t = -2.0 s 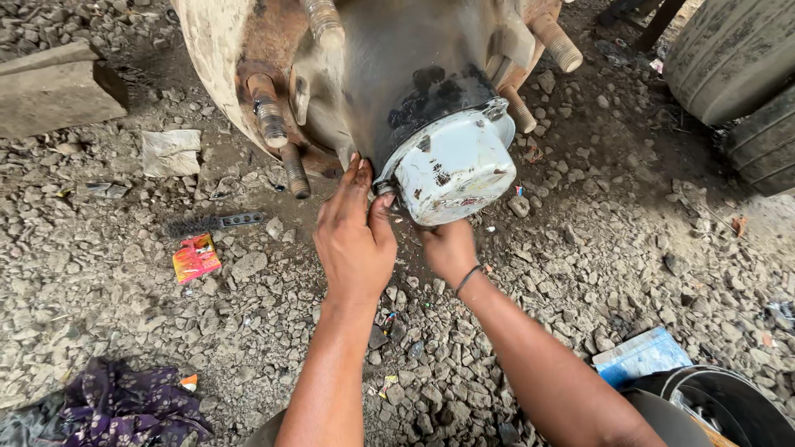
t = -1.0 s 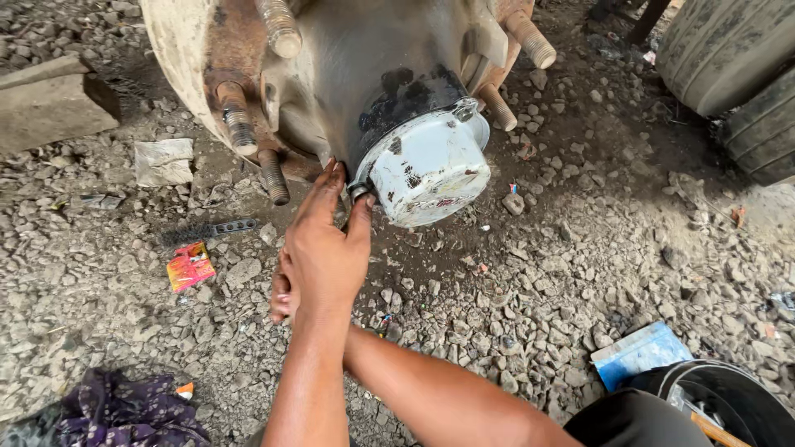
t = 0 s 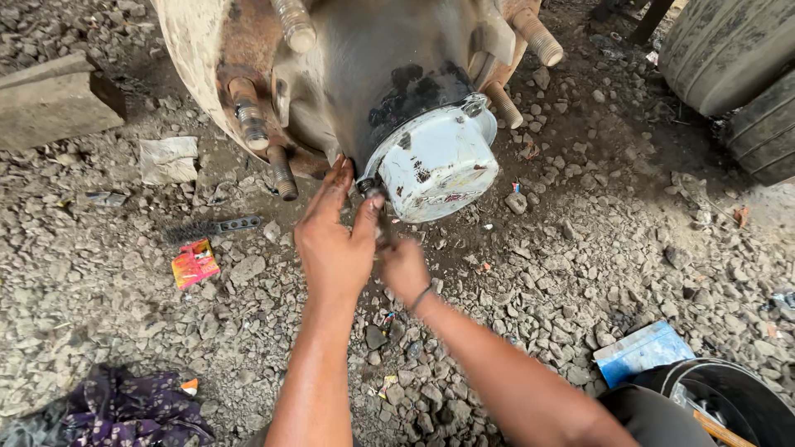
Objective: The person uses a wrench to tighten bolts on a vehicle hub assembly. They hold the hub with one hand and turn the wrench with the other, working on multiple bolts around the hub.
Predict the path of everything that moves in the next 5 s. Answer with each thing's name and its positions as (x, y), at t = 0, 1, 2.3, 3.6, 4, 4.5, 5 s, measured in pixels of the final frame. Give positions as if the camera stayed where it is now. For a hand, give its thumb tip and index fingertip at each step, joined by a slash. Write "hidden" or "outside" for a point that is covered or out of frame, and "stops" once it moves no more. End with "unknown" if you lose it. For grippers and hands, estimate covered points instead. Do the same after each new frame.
silver ring wrench: (384, 233) (397, 215) hidden (410, 220) (403, 220) (387, 237) (397, 235)
right hand: (378, 250)/(371, 248) (402, 226)/(398, 212) (353, 262)/(346, 263) (410, 230)/(404, 218) (398, 229)/(394, 219) (376, 248)/(371, 252) (380, 245)/(378, 242)

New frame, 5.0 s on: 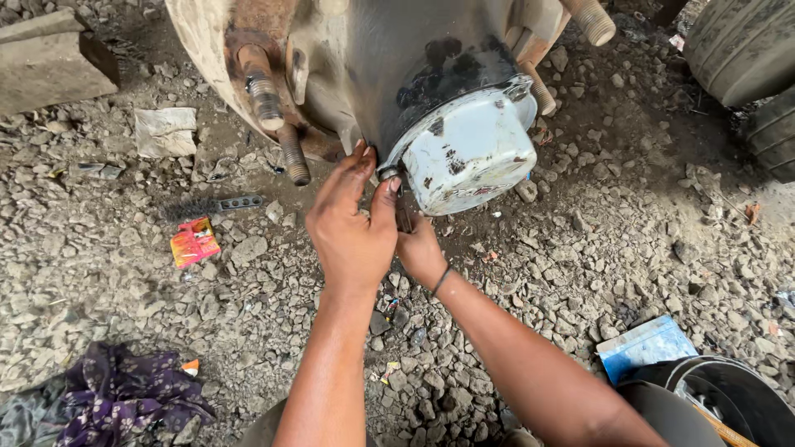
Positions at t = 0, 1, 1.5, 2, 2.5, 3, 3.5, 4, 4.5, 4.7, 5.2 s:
silver ring wrench: (405, 220) (416, 214) (404, 223) hidden hidden hidden (349, 219) (503, 202) (416, 237) (421, 252) (499, 200)
left hand: (386, 180)/(372, 155) (379, 177)/(365, 153) (375, 179)/(365, 156) (379, 178)/(366, 155) (383, 180)/(367, 158) (366, 181)/(347, 150) (330, 171)/(317, 142) (327, 162)/(321, 135) (320, 167)/(312, 134) (316, 174)/(305, 141) (373, 210)/(349, 191)
right hand: (388, 230)/(385, 227) (411, 220)/(407, 209) (398, 245)/(396, 238) (413, 192)/(408, 190) (400, 208)/(386, 206) (379, 219)/(353, 232) (364, 225)/(359, 262) (446, 200)/(476, 206) (416, 186)/(405, 191) (423, 198)/(411, 205) (450, 189)/(450, 176)

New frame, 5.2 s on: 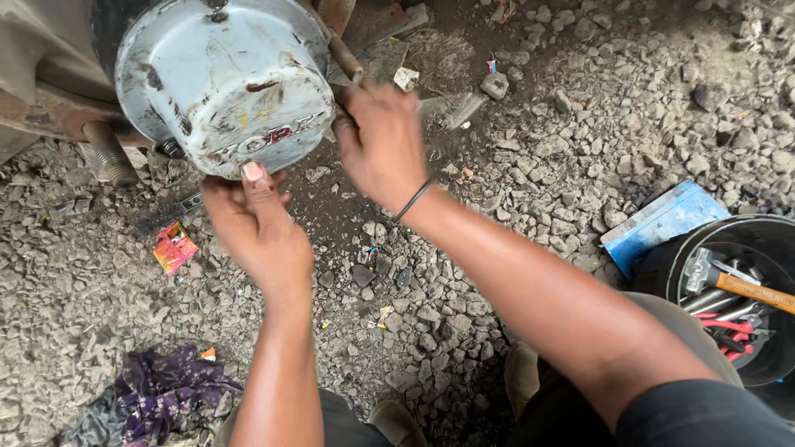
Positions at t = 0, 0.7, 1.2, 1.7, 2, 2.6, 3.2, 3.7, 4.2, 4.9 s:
silver ring wrench: (404, 114) (421, 90) (424, 88) (345, 191) (358, 171) (355, 159) (355, 133) (378, 138) (379, 137) (365, 120)
left hand: (244, 176)/(228, 160) (256, 167)/(208, 149) (251, 167)/(208, 145) (250, 164)/(204, 143) (252, 167)/(208, 148) (253, 166)/(214, 148) (255, 167)/(214, 145) (258, 165)/(216, 143) (264, 163)/(220, 139) (277, 161)/(229, 136)
right hand: (339, 121)/(338, 104) (337, 119)/(341, 115) (343, 122)/(349, 118) (335, 121)/(332, 136) (320, 113)/(327, 108) (332, 104)/(334, 114) (329, 127)/(337, 110) (334, 127)/(343, 96) (332, 123)/(340, 96) (343, 112)/(351, 94)

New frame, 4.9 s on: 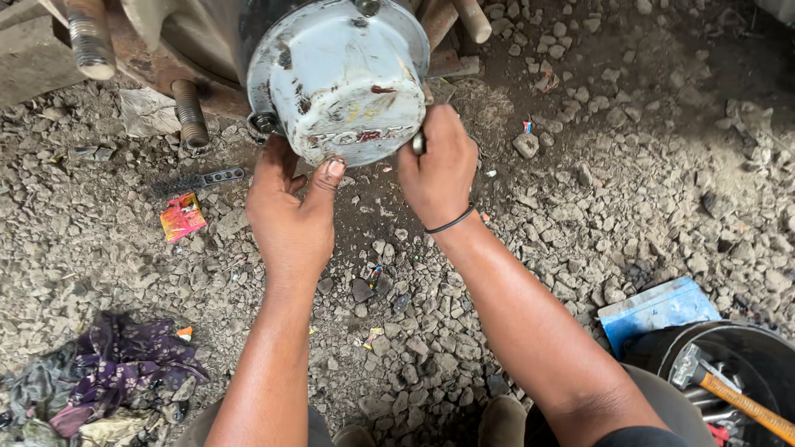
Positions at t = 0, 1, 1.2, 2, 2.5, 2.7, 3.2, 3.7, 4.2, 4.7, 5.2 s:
silver ring wrench: (422, 147) (449, 166) (449, 165) (451, 162) (449, 164) (450, 162) (448, 152) (448, 164) (449, 166) (417, 223) (412, 242)
right hand: (404, 134)/(418, 120) (399, 131)/(419, 120) (399, 135)/(418, 122) (403, 130)/(426, 118) (406, 133)/(423, 116) (409, 135)/(425, 118) (401, 132)/(423, 118) (400, 134)/(416, 126) (399, 134)/(412, 116) (407, 142)/(421, 153) (408, 153)/(402, 181)

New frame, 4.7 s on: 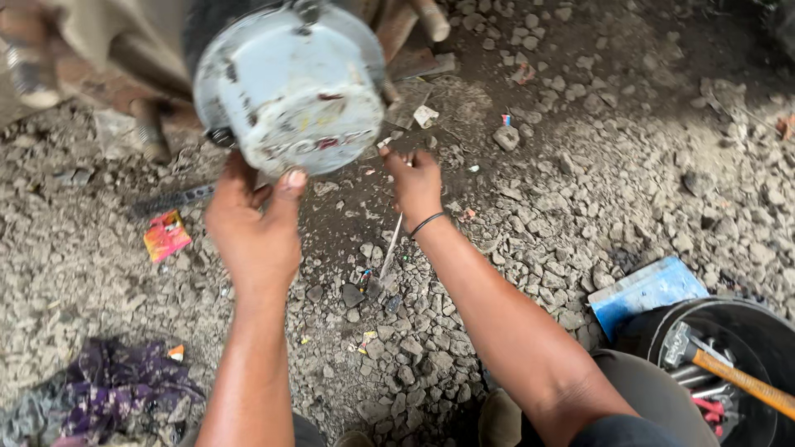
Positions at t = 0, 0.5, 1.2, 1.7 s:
silver ring wrench: (399, 223) (396, 242) (476, 96) (449, 142)
right hand: (382, 143)/(396, 153) (385, 154)/(381, 183) (390, 134)/(388, 121) (386, 134)/(386, 121)

